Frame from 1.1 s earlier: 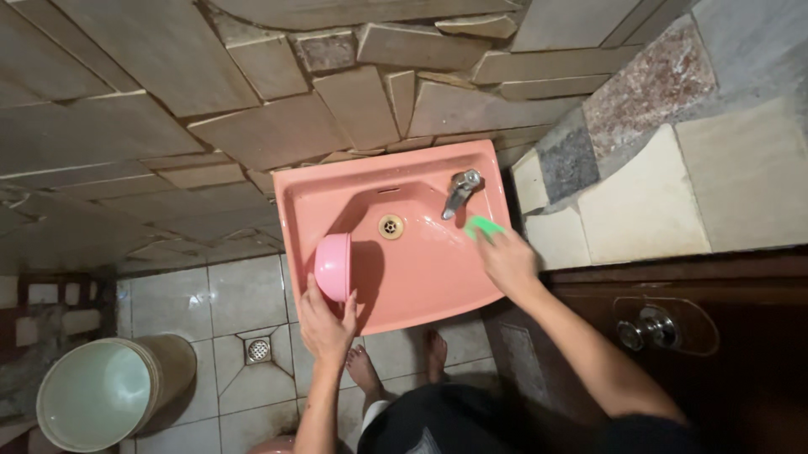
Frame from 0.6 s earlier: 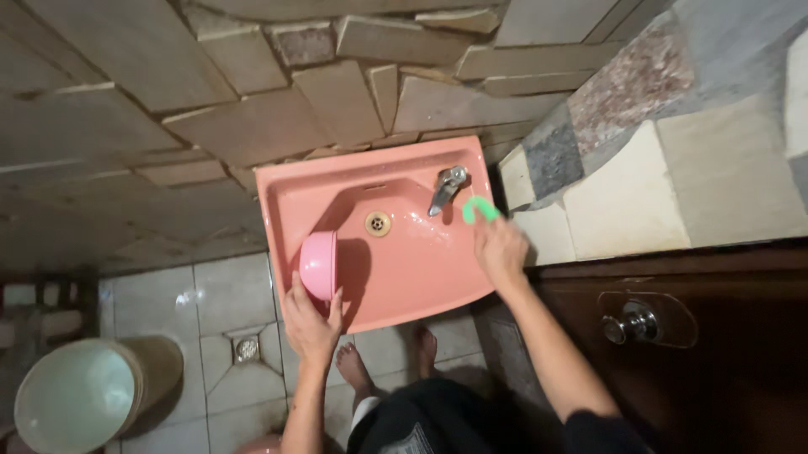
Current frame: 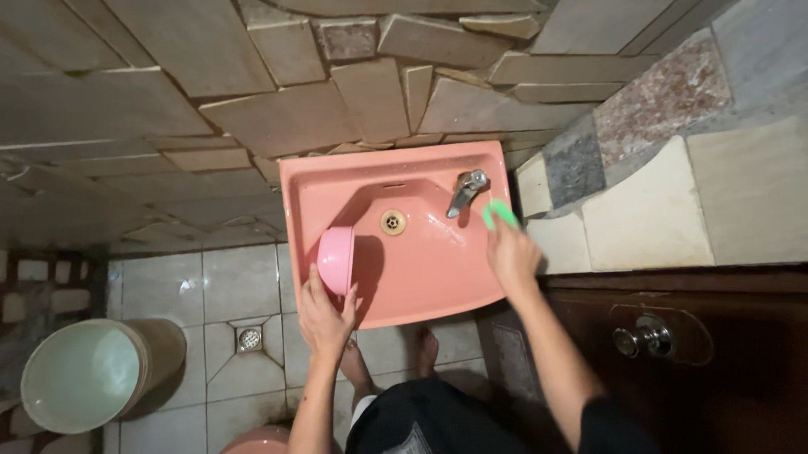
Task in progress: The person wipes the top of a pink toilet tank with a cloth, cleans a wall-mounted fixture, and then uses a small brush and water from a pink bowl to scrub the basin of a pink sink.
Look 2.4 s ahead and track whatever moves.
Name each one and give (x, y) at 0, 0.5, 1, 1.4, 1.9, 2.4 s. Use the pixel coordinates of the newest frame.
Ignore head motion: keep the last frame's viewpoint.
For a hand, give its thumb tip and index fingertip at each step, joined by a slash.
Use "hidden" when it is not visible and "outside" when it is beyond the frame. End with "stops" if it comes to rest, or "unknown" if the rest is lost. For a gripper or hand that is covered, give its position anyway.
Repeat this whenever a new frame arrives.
pink plastic bowl: (336, 260) (339, 259) (338, 260) (267, 297) (248, 319) (247, 324)
small green scrub brush: (500, 216) (500, 224) (494, 253) (400, 276) (321, 226) (315, 219)
left hand: (355, 287)/(312, 264) (355, 287)/(313, 263) (355, 288)/(312, 264) (277, 329)/(236, 325) (260, 348)/(218, 349) (259, 347)/(218, 347)
right hand: (491, 237)/(494, 218) (486, 229)/(497, 211) (490, 259)/(499, 242) (404, 287)/(403, 257) (317, 227)/(314, 197) (312, 235)/(319, 200)

